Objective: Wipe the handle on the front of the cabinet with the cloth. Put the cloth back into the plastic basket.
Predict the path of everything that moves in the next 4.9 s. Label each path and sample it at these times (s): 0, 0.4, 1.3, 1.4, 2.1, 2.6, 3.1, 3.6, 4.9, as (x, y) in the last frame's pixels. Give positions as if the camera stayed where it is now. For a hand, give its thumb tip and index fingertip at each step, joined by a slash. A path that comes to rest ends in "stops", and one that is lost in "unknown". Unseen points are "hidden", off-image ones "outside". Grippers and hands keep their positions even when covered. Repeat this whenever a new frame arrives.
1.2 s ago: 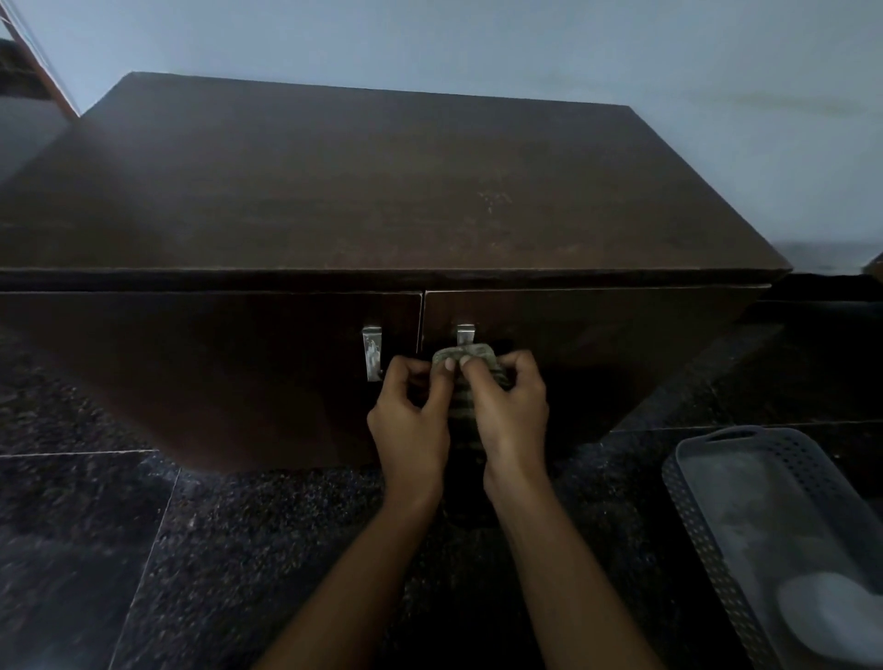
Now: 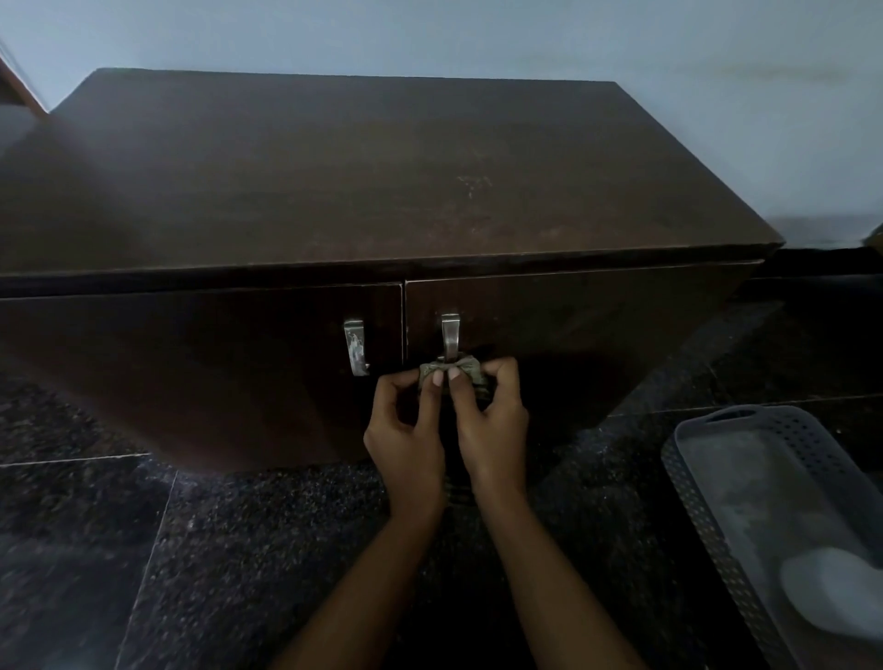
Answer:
green checked cloth: (451, 387) (448, 400) (364, 354) (362, 360) (359, 370) (358, 387) (363, 394) (368, 400) (570, 495)
left hand: (432, 372)/(429, 374) (430, 372)/(425, 378) (330, 333)/(333, 347) (330, 340)/(333, 355) (329, 338)/(334, 357) (334, 355)/(332, 361) (339, 368)/(340, 375) (349, 373)/(348, 380) (576, 453)/(569, 423)
right hand: (454, 368)/(467, 372) (453, 369)/(467, 372) (358, 323)/(385, 325) (359, 330)/(382, 336) (357, 330)/(378, 336) (357, 346)/(380, 350) (360, 365)/(383, 362) (374, 367)/(397, 364) (617, 484)/(579, 452)

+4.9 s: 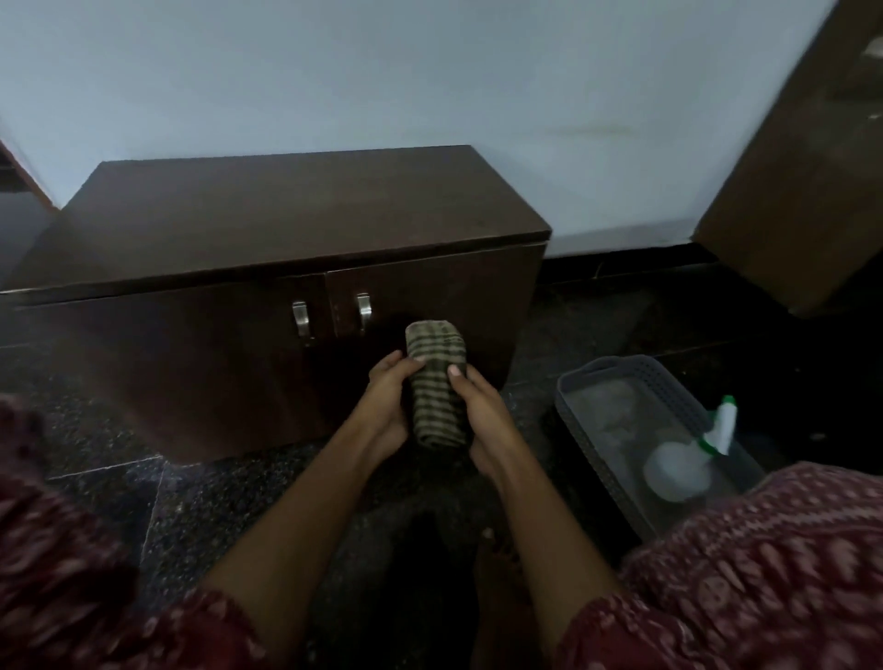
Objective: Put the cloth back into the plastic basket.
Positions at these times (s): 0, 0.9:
green checked cloth: (437, 384) (632, 410)
left hand: (434, 355)/(437, 348) (623, 397)/(622, 372)
right hand: (456, 366)/(440, 359) (642, 408)/(655, 406)

